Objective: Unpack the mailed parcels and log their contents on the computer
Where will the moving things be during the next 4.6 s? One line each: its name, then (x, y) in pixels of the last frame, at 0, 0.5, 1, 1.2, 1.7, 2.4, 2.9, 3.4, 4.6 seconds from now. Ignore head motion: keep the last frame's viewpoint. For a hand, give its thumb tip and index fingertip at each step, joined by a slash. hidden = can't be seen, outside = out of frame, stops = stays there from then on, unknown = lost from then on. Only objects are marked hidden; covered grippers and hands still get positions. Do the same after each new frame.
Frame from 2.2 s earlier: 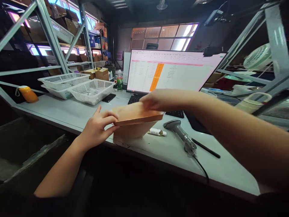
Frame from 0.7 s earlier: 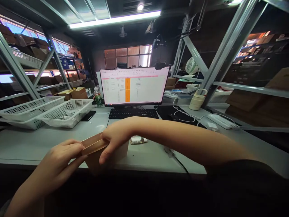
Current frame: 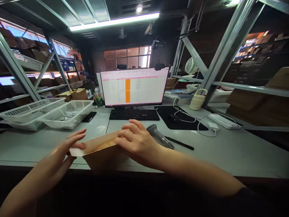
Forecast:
yellow and white beauty product box: (103, 152) (105, 152) (106, 148) (106, 146) (76, 133) (83, 130) (85, 128) (94, 144) (94, 144)
small white-capped bottle: (141, 141) (141, 141) (141, 141) (141, 141) (138, 141) (138, 141) (138, 142) (129, 137) (117, 145)
grey barcode scanner: (159, 136) (159, 136) (159, 136) (159, 136) (159, 136) (159, 136) (159, 136) (159, 136) (142, 147)
left hand: (75, 154)/(84, 140) (82, 144)/(80, 142) (83, 144)/(79, 127) (88, 138)/(91, 128) (58, 128)/(60, 122) (82, 134)/(79, 127) (80, 126)/(81, 118) (117, 144)/(113, 126) (115, 135)/(115, 134)
right hand: (121, 143)/(119, 143) (121, 155)/(122, 152) (116, 136)/(112, 131) (114, 133)/(110, 130) (146, 137)/(147, 141) (146, 136)/(141, 134) (142, 141)/(139, 134) (126, 139)/(129, 139) (141, 149)/(140, 137)

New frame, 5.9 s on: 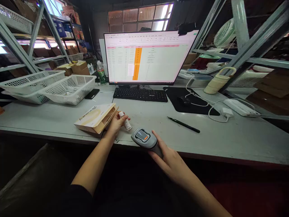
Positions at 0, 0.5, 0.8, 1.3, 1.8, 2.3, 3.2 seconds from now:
grey barcode scanner: (149, 143) (159, 121) (162, 124) stops
black computer mouse: (184, 101) (184, 101) (192, 97) (186, 100) stops
left hand: (129, 116)/(124, 114) (136, 124)/(134, 119) (135, 123)/(134, 119) (135, 126)/(134, 124) stops
right hand: (151, 152)/(150, 131) (156, 117)/(154, 109) (189, 96)/(193, 93) (181, 100)/(183, 96) stops

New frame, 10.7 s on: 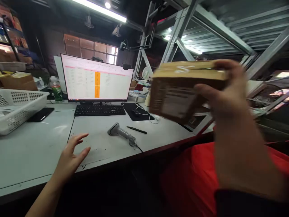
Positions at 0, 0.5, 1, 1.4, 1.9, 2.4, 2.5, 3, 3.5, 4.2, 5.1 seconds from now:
grey barcode scanner: (121, 133) (122, 132) (122, 130) (109, 120) (122, 129) stops
black utility knife: (137, 130) (137, 130) hidden hidden hidden hidden hidden hidden (131, 127) (100, 126) (97, 127)
brown taped cardboard parcel: hidden (74, 141) (81, 145) (83, 145) (83, 146) (80, 147) (80, 147) (82, 146) (56, 140) hidden (61, 150)
left hand: (89, 146)/(86, 135) (47, 154)/(41, 144) (65, 162)/(49, 170) (70, 165)/(51, 170) (73, 171)/(50, 169) (59, 173)/(63, 167) (58, 174)/(64, 167) (56, 174)/(65, 166) (31, 140)/(18, 118) unknown

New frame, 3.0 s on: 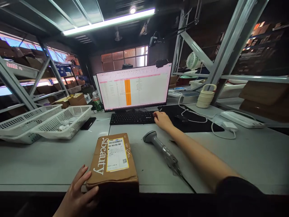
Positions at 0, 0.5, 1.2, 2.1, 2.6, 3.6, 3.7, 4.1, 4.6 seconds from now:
black utility knife: hidden (176, 144) (129, 148) (126, 149) (127, 164) (122, 171) (113, 184) (119, 168) (134, 186)
brown taped cardboard parcel: (114, 164) (89, 157) hidden (92, 172) (89, 171) (91, 173) (91, 172) (93, 174) (84, 172)
left hand: (93, 189)/(97, 189) (71, 159)/(67, 136) unknown
right hand: (156, 119)/(153, 116) (182, 145)/(178, 139) (124, 140)/(123, 137) (121, 140)/(117, 137) (125, 167)/(118, 155) (128, 169)/(120, 163) (123, 181)/(113, 176) (123, 172)/(113, 165) (130, 172)/(123, 175)

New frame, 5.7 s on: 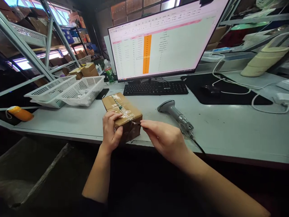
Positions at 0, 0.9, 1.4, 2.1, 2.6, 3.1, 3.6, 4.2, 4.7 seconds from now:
black utility knife: (140, 124) (141, 121) (133, 126) (143, 118) (166, 118) (160, 120) (159, 101) (158, 106) (231, 78)
brown taped cardboard parcel: (123, 116) (124, 116) (124, 115) (126, 116) (126, 115) (132, 116) (126, 115) (127, 113) (132, 115)
left hand: (122, 126)/(121, 116) (124, 123)/(125, 116) (123, 123)/(125, 115) (126, 122)/(128, 116) (131, 125)/(134, 119) (119, 122)/(114, 112) (124, 125)/(117, 117) (125, 127)/(118, 121) (121, 125)/(116, 119)
right hand: (148, 130)/(138, 124) (149, 124)/(142, 123) (143, 129)/(135, 128) (149, 119)/(146, 119) (163, 119)/(156, 117) (155, 112)/(149, 113) (132, 110)/(127, 110) (126, 115)/(128, 119) (185, 90)/(182, 95)

